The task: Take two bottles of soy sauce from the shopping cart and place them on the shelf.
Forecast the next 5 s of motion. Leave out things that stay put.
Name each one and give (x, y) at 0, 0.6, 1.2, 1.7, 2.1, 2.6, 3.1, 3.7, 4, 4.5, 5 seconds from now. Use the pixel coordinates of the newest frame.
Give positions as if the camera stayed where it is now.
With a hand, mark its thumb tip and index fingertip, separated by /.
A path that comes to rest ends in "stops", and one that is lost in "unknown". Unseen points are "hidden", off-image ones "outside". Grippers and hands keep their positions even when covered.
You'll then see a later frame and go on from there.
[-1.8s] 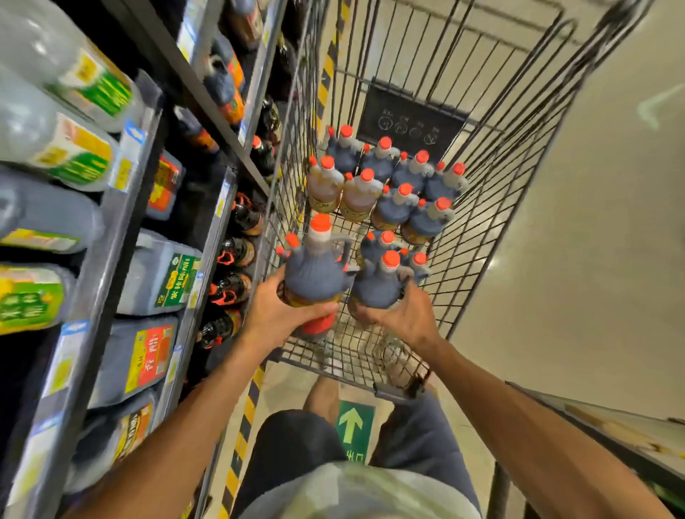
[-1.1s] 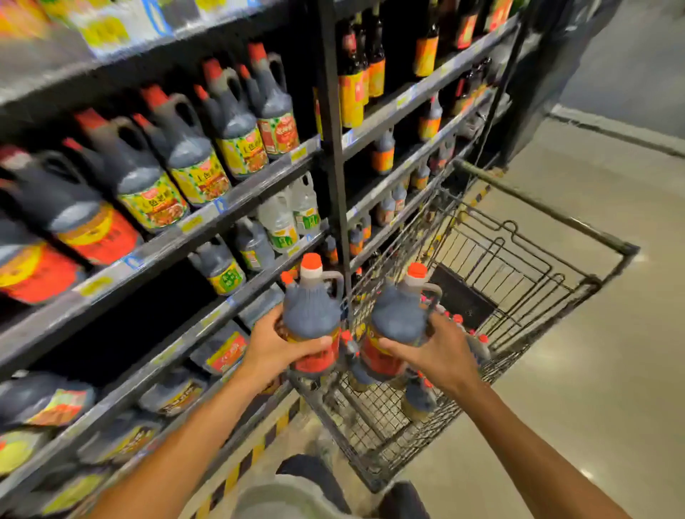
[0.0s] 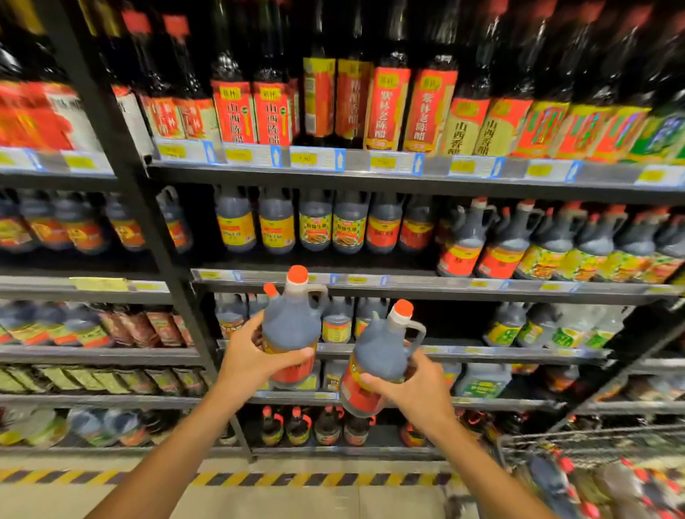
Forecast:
soy sauce jug with red and yellow label: (291, 329) (357, 263) (365, 234) (366, 232) (366, 232) (366, 233) (369, 235) (395, 237) (401, 237) (395, 240) (386, 240)
soy sauce jug with red and yellow label: (379, 358) (430, 279) (428, 243) (422, 246) (420, 245) (423, 246) (424, 245) (429, 236) stops
left hand: (309, 355)/(289, 312) (374, 285)/(351, 244) (383, 254)/(361, 219) (382, 251)/(363, 218) (379, 251)/(362, 218) (379, 252)/(362, 221) (383, 254)/(366, 221) (406, 262)/(391, 225) (414, 260)/(394, 220) (407, 261)/(384, 239) (400, 252)/(381, 255)
right hand: (363, 382)/(387, 352) (417, 293)/(437, 273) (415, 255)/(434, 232) (410, 254)/(430, 243) (408, 251)/(430, 251) (416, 258)/(439, 272) (420, 260)/(450, 276) (421, 227)/(421, 215) (429, 230)/(426, 223) (418, 227)/(418, 218) (442, 247)/(450, 237)

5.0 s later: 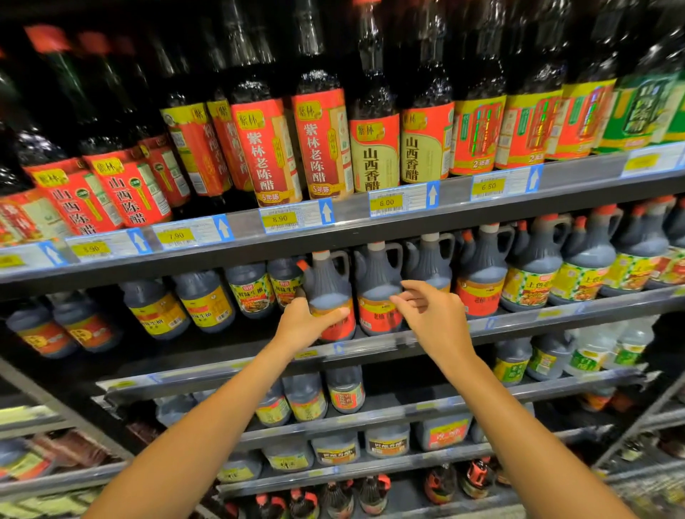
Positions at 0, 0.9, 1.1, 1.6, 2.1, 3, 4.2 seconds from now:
left hand: (347, 312)/(328, 317) (327, 347)/(310, 311) (328, 399)/(331, 348) outside outside outside outside
right hand: (394, 299)/(404, 282) (395, 353)/(405, 317) (412, 419)/(413, 370) outside outside outside outside

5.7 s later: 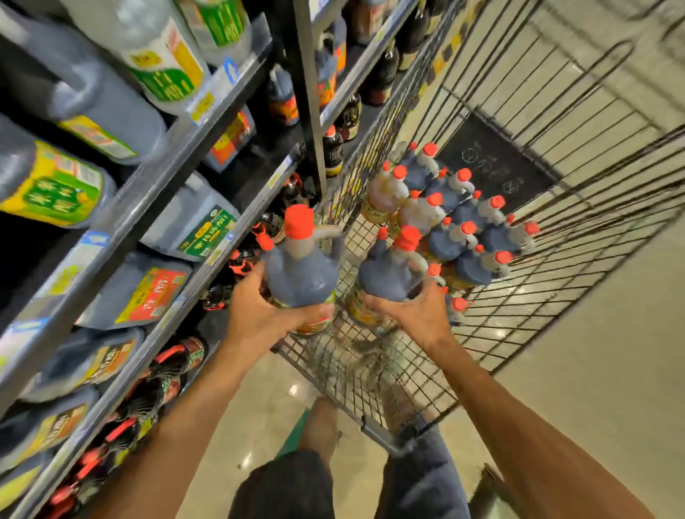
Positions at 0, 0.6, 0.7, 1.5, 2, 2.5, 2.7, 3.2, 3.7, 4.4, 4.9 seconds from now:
soy sauce jug with green and yellow picture label: (300, 275) (252, 354) (225, 432) hidden hidden hidden hidden hidden hidden hidden hidden
soy sauce jug with cream and orange label: (385, 280) (517, 354) (531, 384) hidden hidden hidden hidden hidden hidden hidden hidden
left hand: (334, 306)/(300, 262) (299, 455)/(240, 356) outside/(215, 410) unknown
right hand: (366, 297)/(398, 268) (535, 442)/(539, 349) (567, 503)/(557, 394) unknown

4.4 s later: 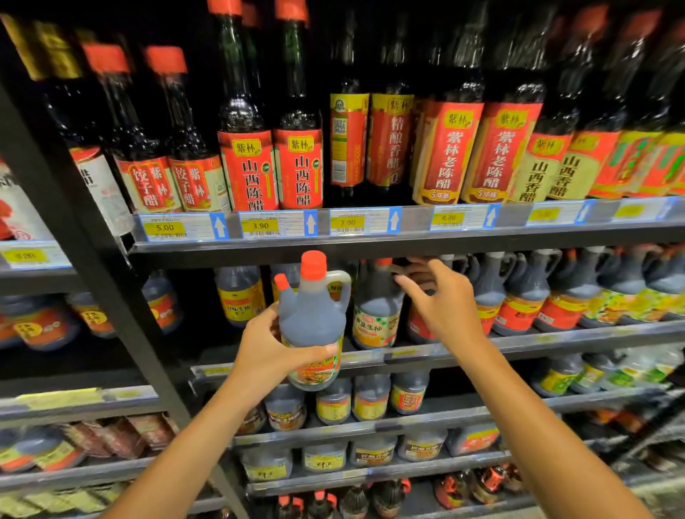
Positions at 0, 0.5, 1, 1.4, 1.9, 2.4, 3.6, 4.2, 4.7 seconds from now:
soy sauce jug with green and yellow picture label: (311, 322) (317, 331) (327, 327) (336, 322) (343, 309) stops
soy sauce jug with cream and orange label: (377, 306) (385, 306) (387, 305) (389, 303) (388, 316) (388, 316) (389, 302) stops
left hand: (333, 350)/(309, 306) (343, 361)/(313, 313) (344, 355)/(322, 313) (349, 350)/(327, 307) (359, 336)/(331, 283) (357, 332)/(328, 305) (338, 337)/(318, 313) (344, 334)/(324, 311) (298, 378)/(296, 340)
right hand: (399, 277)/(416, 279) (425, 272)/(421, 265) (389, 302)/(408, 281) (393, 312)/(403, 286) (372, 293)/(367, 275) (365, 287)/(364, 274) (389, 324)/(409, 340) (388, 326)/(408, 337) (398, 391)/(396, 360)

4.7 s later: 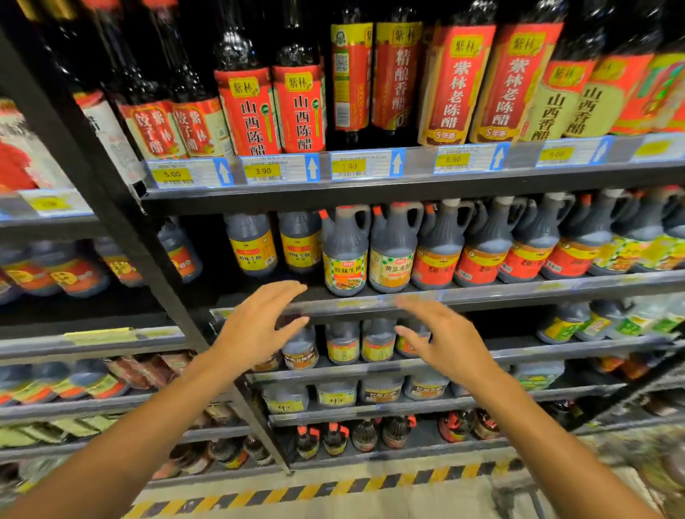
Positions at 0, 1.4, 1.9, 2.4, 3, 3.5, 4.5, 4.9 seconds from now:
soy sauce jug with yellow label: hidden outside outside outside outside outside (675, 509) (655, 497)
left hand: (307, 316)/(304, 284) outside outside outside/(670, 501) (671, 516)/(675, 495) outside outside (679, 513)/(680, 486)
right hand: (399, 329)/(398, 302) outside outside outside outside outside outside outside

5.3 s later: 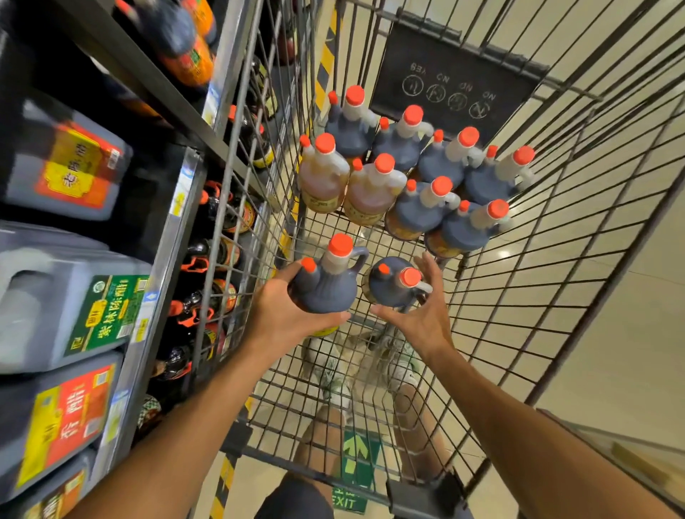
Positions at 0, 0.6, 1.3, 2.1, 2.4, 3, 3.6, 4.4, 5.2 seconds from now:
soy sauce jug with yellow label: (324, 285) (293, 294) hidden hidden hidden hidden hidden hidden hidden
soy sauce jug with yellow label: (392, 284) (433, 302) hidden hidden hidden hidden hidden hidden hidden
left hand: (343, 317)/(319, 273) (325, 361)/(271, 291) unknown
right hand: (371, 311)/(418, 255) (407, 350)/(461, 297) unknown

